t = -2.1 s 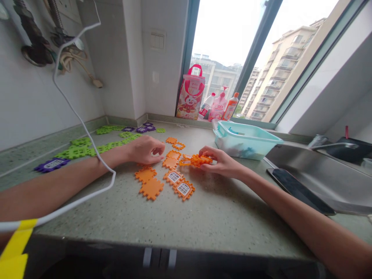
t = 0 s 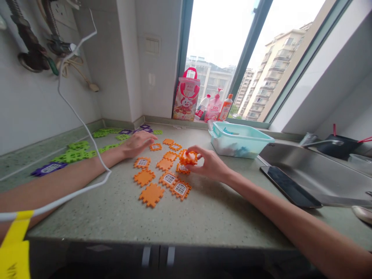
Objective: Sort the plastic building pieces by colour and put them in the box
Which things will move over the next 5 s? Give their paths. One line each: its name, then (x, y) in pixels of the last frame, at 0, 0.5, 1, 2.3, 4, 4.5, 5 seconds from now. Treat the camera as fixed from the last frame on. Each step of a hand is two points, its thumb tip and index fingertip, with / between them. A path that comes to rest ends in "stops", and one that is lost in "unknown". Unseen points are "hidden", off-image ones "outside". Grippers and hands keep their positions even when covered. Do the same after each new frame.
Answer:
stack of orange building pieces: (188, 157) (188, 164) (241, 118) (237, 133) stops
orange frame tile: (155, 146) (155, 146) (155, 146) (162, 149) (164, 150) stops
left hand: (155, 141)/(158, 140) (157, 143)/(158, 144) (158, 144)/(158, 145) (162, 153)/(164, 148) unknown
right hand: (187, 166)/(186, 156) (189, 174)/(184, 163) (237, 127)/(237, 117) (192, 165)/(186, 153) (189, 176)/(179, 167) (189, 177)/(179, 168) (181, 201)/(171, 191)

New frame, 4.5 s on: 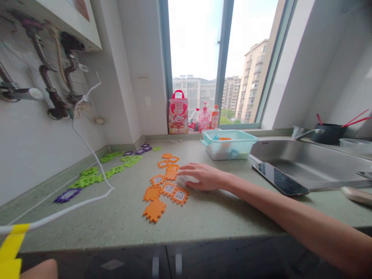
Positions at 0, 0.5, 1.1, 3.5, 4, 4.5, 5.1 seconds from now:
orange window tile: (180, 196) (178, 195) (183, 185) (191, 174) stops
right hand: (186, 184)/(176, 177) (179, 206)/(170, 199) (188, 187)/(176, 189) unknown

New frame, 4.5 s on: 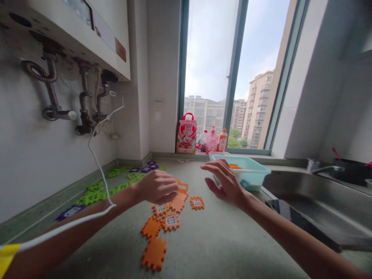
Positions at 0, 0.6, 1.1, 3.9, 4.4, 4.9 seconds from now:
orange window tile: (197, 203) (196, 204) (185, 180) hidden hidden hidden
left hand: (175, 198)/(173, 198) (167, 190)/(174, 186) (169, 192)/(173, 189) unknown

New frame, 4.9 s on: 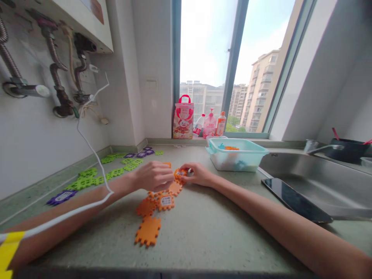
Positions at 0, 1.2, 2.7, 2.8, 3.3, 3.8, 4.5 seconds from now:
solid orange tile: hidden (165, 167) (168, 176) hidden hidden hidden hidden
left hand: (169, 181)/(169, 180) (164, 171)/(166, 168) (170, 183)/(173, 180) (170, 181)/(173, 178) (169, 177)/(172, 176) (169, 177)/(171, 173) (167, 171)/(170, 162)

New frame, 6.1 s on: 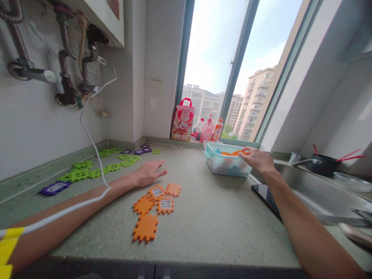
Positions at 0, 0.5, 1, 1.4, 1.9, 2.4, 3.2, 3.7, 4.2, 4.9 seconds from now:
solid orange tile: (144, 205) (144, 205) (144, 205) (144, 205) (144, 205) (164, 186) (169, 184) (169, 184) (174, 188) hidden
orange window tile: (156, 192) (156, 192) (162, 180) (161, 179) (160, 180) (163, 177) (161, 172) (167, 170) (173, 184) hidden
solid orange tile: (173, 189) (173, 189) (180, 185) (168, 198) (172, 195) (153, 219) (182, 184) (184, 174) (184, 170) (175, 183)
orange frame tile: (239, 153) (225, 153) hidden hidden hidden hidden hidden hidden hidden hidden
left hand: (166, 172)/(165, 163) (165, 182)/(159, 182) (166, 178)/(161, 175) (162, 187)/(164, 174) (157, 192)/(164, 179) (165, 180)/(164, 175) (161, 177)/(163, 172) (166, 176)/(167, 160) (170, 192)/(178, 168) (171, 193)/(177, 166)
right hand: (238, 154)/(242, 153) (183, 188)/(173, 179) (184, 188)/(179, 187) (175, 205)/(166, 201) (175, 203)/(170, 195) (158, 235)/(146, 225) (181, 193)/(179, 182) (185, 181)/(182, 172) (185, 177)/(183, 168) (176, 194)/(172, 182)

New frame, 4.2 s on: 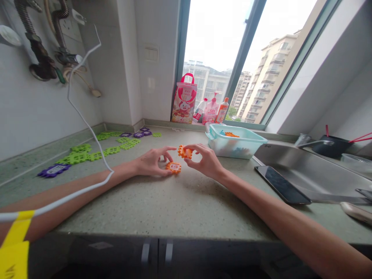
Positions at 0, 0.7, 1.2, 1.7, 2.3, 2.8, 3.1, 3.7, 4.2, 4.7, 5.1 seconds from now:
solid orange tile: (185, 152) (176, 165) (235, 123) (235, 134) hidden hidden hidden hidden hidden hidden hidden
purple window tile: (55, 170) (55, 170) (55, 170) (55, 170) (55, 170) (55, 170) (40, 190) (169, 159) (182, 159) stops
green lattice tiles: (76, 158) (76, 158) (76, 158) (76, 158) (76, 158) (76, 158) (45, 173) (123, 165) (175, 160) (123, 154) (123, 154)
left hand: (171, 173)/(178, 150) (171, 174)/(178, 148) (168, 168)/(172, 149) (169, 169)/(172, 153) (163, 161)/(163, 151) unknown
right hand: (186, 158)/(184, 150) (177, 175)/(172, 164) (231, 130)/(235, 121) (243, 130)/(250, 125) (187, 168)/(181, 167) (190, 166)/(183, 166) (190, 166)/(182, 167) (189, 166)/(181, 164) (187, 168)/(183, 164) stops

